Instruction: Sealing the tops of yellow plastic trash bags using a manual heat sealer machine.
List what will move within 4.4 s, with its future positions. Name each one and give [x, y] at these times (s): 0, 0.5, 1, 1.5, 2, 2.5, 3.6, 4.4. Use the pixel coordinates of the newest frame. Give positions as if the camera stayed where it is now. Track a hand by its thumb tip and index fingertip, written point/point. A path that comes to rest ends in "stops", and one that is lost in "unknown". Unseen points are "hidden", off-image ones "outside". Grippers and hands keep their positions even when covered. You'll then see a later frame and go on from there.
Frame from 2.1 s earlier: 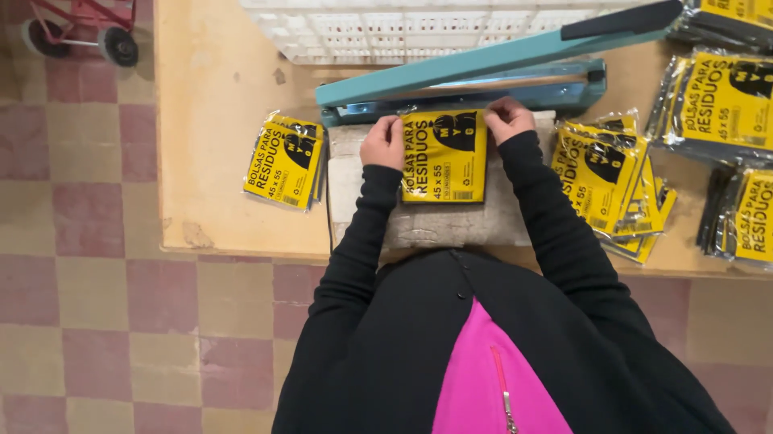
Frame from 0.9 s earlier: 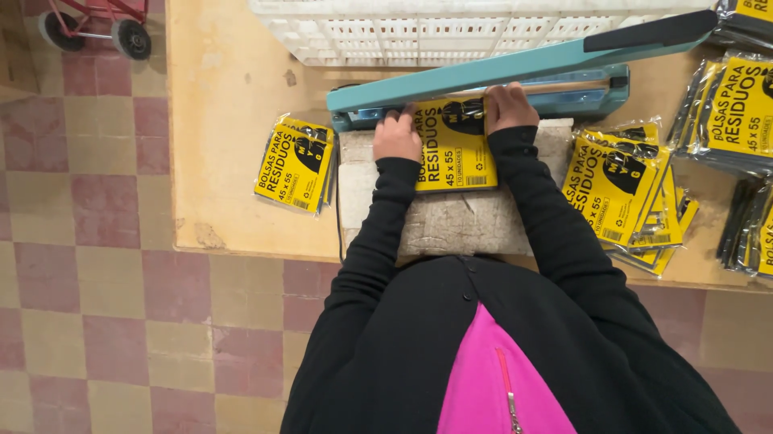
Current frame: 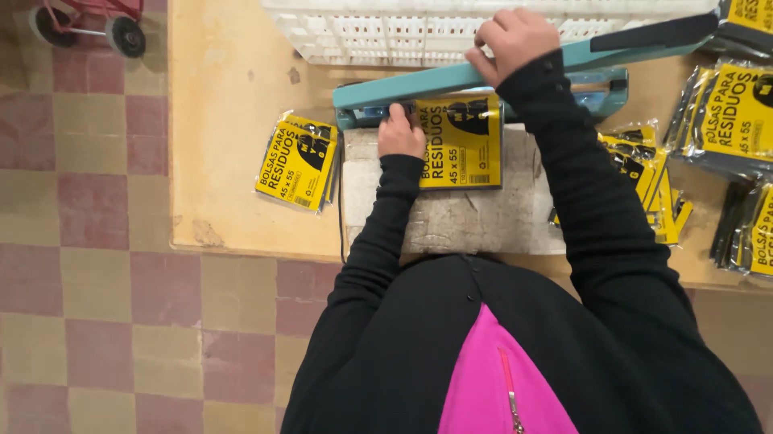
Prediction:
yellow trash bag packet: [460, 142] [446, 140] [408, 155] [408, 155] [408, 155] [443, 130] [654, 166] [654, 166]
yellow trash bag packet: [297, 162] [297, 162] [288, 162] [303, 160] [287, 144] [272, 170] [469, 168] [463, 137]
teal heat sealer with lever arm: [522, 65] [492, 88] [487, 103] [485, 102] [478, 72] [521, 50] stops
left hand: [414, 116]/[404, 114] [412, 115]/[405, 116] [284, 139]/[266, 131] [272, 137]/[263, 137] [264, 125]/[252, 120] [235, 168]/[231, 164] [422, 138]/[423, 135] [419, 111]/[410, 119]
right hand: [475, 49]/[492, 47] [467, 76]/[484, 67] [470, 88]/[483, 79] [471, 86]/[483, 78] [462, 57]/[477, 54] [481, 87]/[491, 82] [512, 137]/[507, 135] [507, 90]/[519, 86]

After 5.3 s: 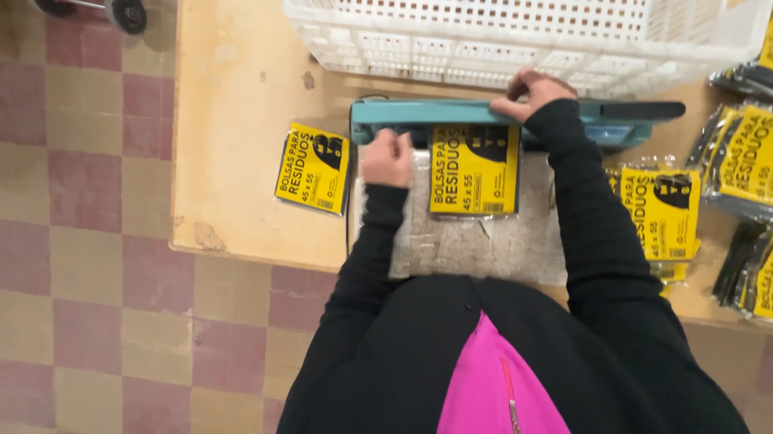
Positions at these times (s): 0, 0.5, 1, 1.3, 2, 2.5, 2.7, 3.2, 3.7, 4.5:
yellow trash bag packet: [475, 168] [475, 168] [475, 168] [475, 168] [480, 148] [650, 189] stops
yellow trash bag packet: [313, 168] [320, 169] [320, 170] [291, 155] [350, 190] [506, 232] [518, 223] [487, 184] [486, 154] [486, 156]
teal heat sealer with lever arm: [516, 112] [519, 110] [522, 105] [529, 100] [566, 83] [566, 83] [566, 83] [566, 83] [566, 83] [528, 96]
left hand: [402, 133]/[393, 146] [309, 151]/[282, 142] [297, 150]/[287, 148] [263, 153]/[255, 149] [307, 195]/[293, 189] [450, 202]/[450, 197] [466, 199]/[465, 197] [438, 146]/[434, 142] [438, 118]/[429, 124] [436, 117]/[429, 124]
right hand: [494, 102]/[514, 91] [498, 104]/[516, 93] [496, 97]/[516, 85] [509, 81]/[525, 74] [507, 147]/[529, 135] [574, 222]/[598, 176] [554, 203]/[549, 203] [525, 132]/[525, 134] [527, 101]/[534, 105] [496, 91]/[513, 74]

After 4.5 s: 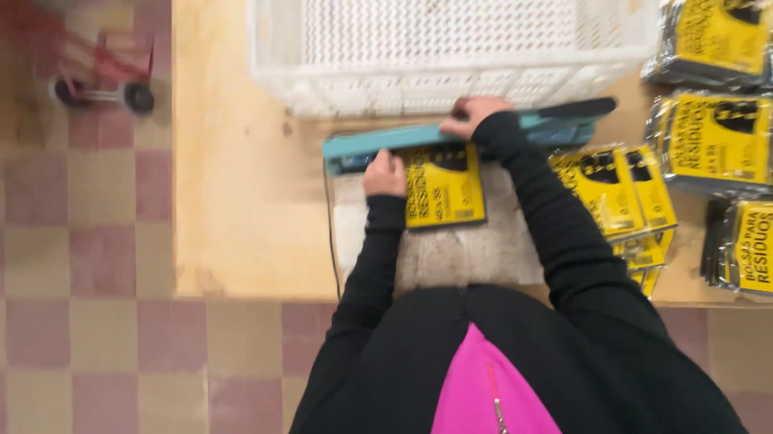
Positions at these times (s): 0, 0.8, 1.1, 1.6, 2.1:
yellow trash bag packet: [442, 184] [446, 182] [443, 182] [446, 195] [432, 221]
teal heat sealer with lever arm: [469, 129] [469, 128] [468, 130] [492, 118] [492, 118]
left hand: [396, 158]/[390, 164] [416, 178]/[402, 181] [416, 180]/[396, 172] [414, 188]/[403, 175] [399, 207]/[394, 194]
right hand: [441, 129]/[456, 113] [443, 127]/[457, 117] [442, 129]/[456, 119] [472, 148]/[480, 143] [457, 194]/[459, 182]

